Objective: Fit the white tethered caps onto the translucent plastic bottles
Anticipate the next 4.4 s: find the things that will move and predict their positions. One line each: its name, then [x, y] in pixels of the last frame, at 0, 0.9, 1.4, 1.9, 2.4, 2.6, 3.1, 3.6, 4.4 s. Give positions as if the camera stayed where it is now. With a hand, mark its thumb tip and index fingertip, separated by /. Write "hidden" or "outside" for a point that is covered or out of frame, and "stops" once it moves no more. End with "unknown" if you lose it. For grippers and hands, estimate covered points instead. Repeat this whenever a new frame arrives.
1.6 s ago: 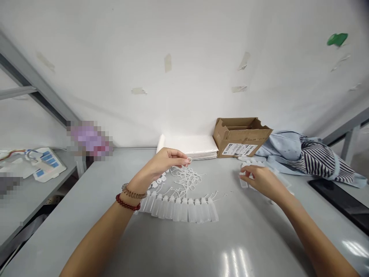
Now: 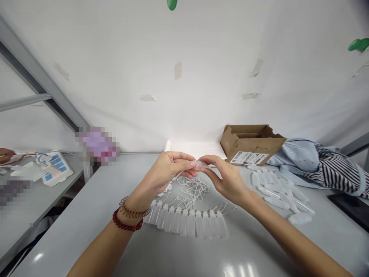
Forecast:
translucent plastic bottle: [203, 165] [206, 169] [205, 170] [207, 178] [227, 197] [235, 216] [230, 226] stops
white tethered cap: [195, 163] [198, 160] [200, 160] [204, 167] [224, 184] [232, 202] [228, 212] [228, 214] [226, 215]
left hand: [197, 162]/[196, 161] [197, 159]/[200, 162] [205, 176]/[208, 159] [204, 181]/[213, 166] [229, 205]/[233, 186] [239, 229]/[239, 206] [234, 240]/[234, 216] [232, 239]/[233, 216] [224, 220]/[216, 201]
right hand: [203, 169]/[199, 162] [205, 161]/[201, 160] [207, 161]/[202, 163] [209, 163]/[199, 169] [231, 185]/[233, 190] [241, 201]/[243, 210] [238, 212]/[243, 202] [238, 214]/[234, 214] [252, 205]/[244, 207]

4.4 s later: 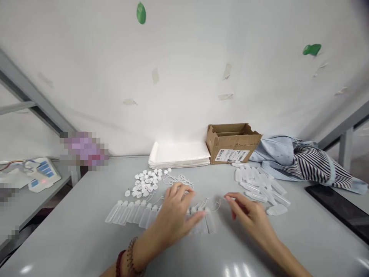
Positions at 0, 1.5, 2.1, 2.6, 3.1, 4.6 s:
white tethered cap: hidden hidden hidden hidden [170, 172] [151, 165]
left hand: [201, 214]/[196, 197] [165, 177]/[171, 177] [115, 203]/[121, 199] [140, 185]/[145, 182] [169, 181]/[175, 183] [154, 168]/[156, 166]
right hand: [227, 198]/[223, 201] [230, 172]/[227, 172] [228, 176]/[225, 175] [232, 174]/[229, 172] [238, 175]/[230, 174] [245, 171]/[237, 171]

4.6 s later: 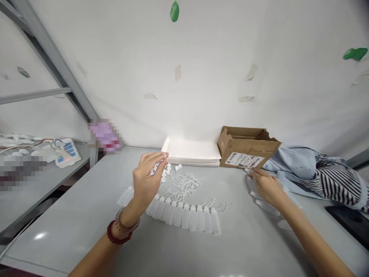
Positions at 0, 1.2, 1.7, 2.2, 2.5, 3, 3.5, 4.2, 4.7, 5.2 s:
translucent plastic bottle: hidden [254, 175] [187, 169] [185, 174] [185, 177] [179, 176] [183, 176] [186, 181] [217, 207] [220, 224]
white tethered cap: [165, 157] [171, 164] [177, 166] [179, 170] [178, 172] [177, 173] [180, 168] [185, 171] [217, 196] [220, 212]
left hand: [167, 161]/[170, 159] [170, 162]/[171, 163] [175, 166]/[177, 163] [178, 166]/[181, 169] [178, 166]/[178, 179] [177, 165]/[178, 180] [178, 170]/[183, 165] [187, 183]/[190, 168] [224, 224]/[222, 197] [229, 245]/[227, 214]
right hand: [257, 178]/[248, 178] [251, 176]/[249, 173] [188, 172]/[185, 163] [187, 177]/[178, 168] [186, 178]/[175, 169] [178, 175]/[173, 170] [181, 167]/[177, 171] [185, 170]/[180, 173] [234, 203]/[234, 206] [240, 214]/[238, 221]

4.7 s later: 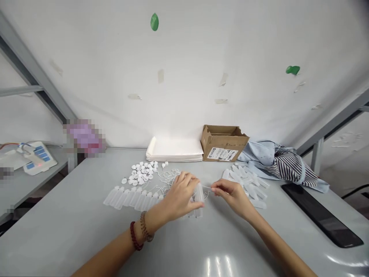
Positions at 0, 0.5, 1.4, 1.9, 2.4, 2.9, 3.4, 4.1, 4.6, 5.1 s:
translucent plastic bottle: [199, 194] [202, 209] [204, 210] stops
white tethered cap: [199, 185] [202, 199] [203, 197] [203, 198] [203, 198] [202, 201] stops
translucent plastic bottle: [227, 175] [227, 175] [227, 175] [227, 175] [227, 175] [227, 175] [225, 174] [223, 175] [220, 174] [218, 169]
white tethered cap: hidden hidden hidden hidden hidden hidden [174, 169] [165, 163] [164, 163] [167, 167]
left hand: [205, 207]/[202, 185] [209, 223]/[208, 199] [212, 222]/[207, 200] [210, 220]/[206, 201] [212, 222]/[204, 197] [172, 169]/[175, 169] [173, 169]/[174, 173] [169, 163]/[169, 167] stops
right hand: [212, 188]/[212, 191] [217, 197]/[216, 203] [211, 199]/[205, 201] [209, 199]/[203, 202] [222, 198]/[213, 199] [229, 170]/[224, 170] [226, 172]/[222, 173] [226, 175]/[219, 175] [218, 175]/[216, 176] [216, 171]/[212, 174]

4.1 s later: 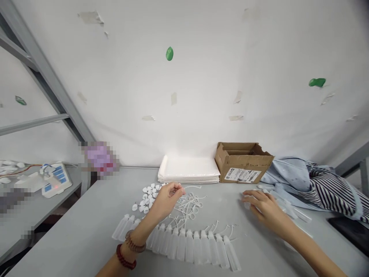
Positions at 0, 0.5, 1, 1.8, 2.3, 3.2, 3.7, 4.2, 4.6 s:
translucent plastic bottle: [247, 202] [242, 200] [239, 195] [203, 216] [206, 220] [207, 223] [210, 232] [211, 231] [211, 235]
white tethered cap: [179, 189] [178, 188] [183, 194] [195, 210] [195, 214] [202, 215] [204, 221] [202, 220] [203, 224]
left hand: [184, 188]/[184, 193] [182, 190]/[181, 191] [184, 192]/[184, 192] [197, 207]/[199, 212] [195, 211]/[203, 219] [200, 216]/[209, 206] [202, 218]/[205, 221] [204, 221]/[204, 230] [202, 222]/[204, 223]
right hand: [251, 203]/[241, 202] [240, 202]/[238, 202] [240, 198]/[233, 201] [207, 217]/[209, 219] [206, 219]/[210, 219] [206, 224]/[198, 211] [202, 229]/[205, 219] [203, 231]/[203, 221] [203, 234]/[204, 220]

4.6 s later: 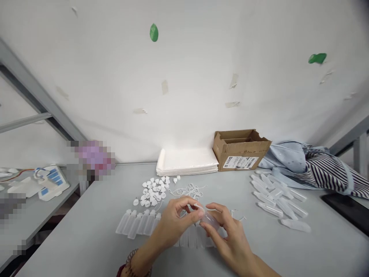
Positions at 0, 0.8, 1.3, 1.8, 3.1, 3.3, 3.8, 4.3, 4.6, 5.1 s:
translucent plastic bottle: [210, 221] [207, 210] [215, 213] [237, 232] [240, 235] stops
white tethered cap: [202, 212] [202, 199] [211, 201] [233, 217] [234, 220] stops
translucent plastic bottle: [296, 225] [296, 225] [296, 225] [296, 225] hidden hidden [291, 224] [284, 218] [230, 180] [216, 160]
white tethered cap: hidden hidden hidden hidden hidden hidden hidden [191, 183] [191, 172] [187, 178]
left hand: [201, 210]/[203, 211] [206, 221]/[207, 200] [216, 222]/[217, 202] [241, 245]/[236, 224] [245, 249]/[235, 224] [221, 231]/[216, 211] [174, 191]/[176, 192] [189, 184]/[192, 187] [190, 173]/[191, 175] [186, 177]/[187, 183]
right hand: [203, 221]/[203, 207] [203, 205]/[201, 202] [216, 195]/[216, 204] [248, 203]/[250, 209] [267, 199]/[263, 202] [283, 209]/[278, 209] [293, 231]/[285, 221] [275, 214]/[270, 210] [225, 181]/[224, 177] [213, 162]/[213, 159]

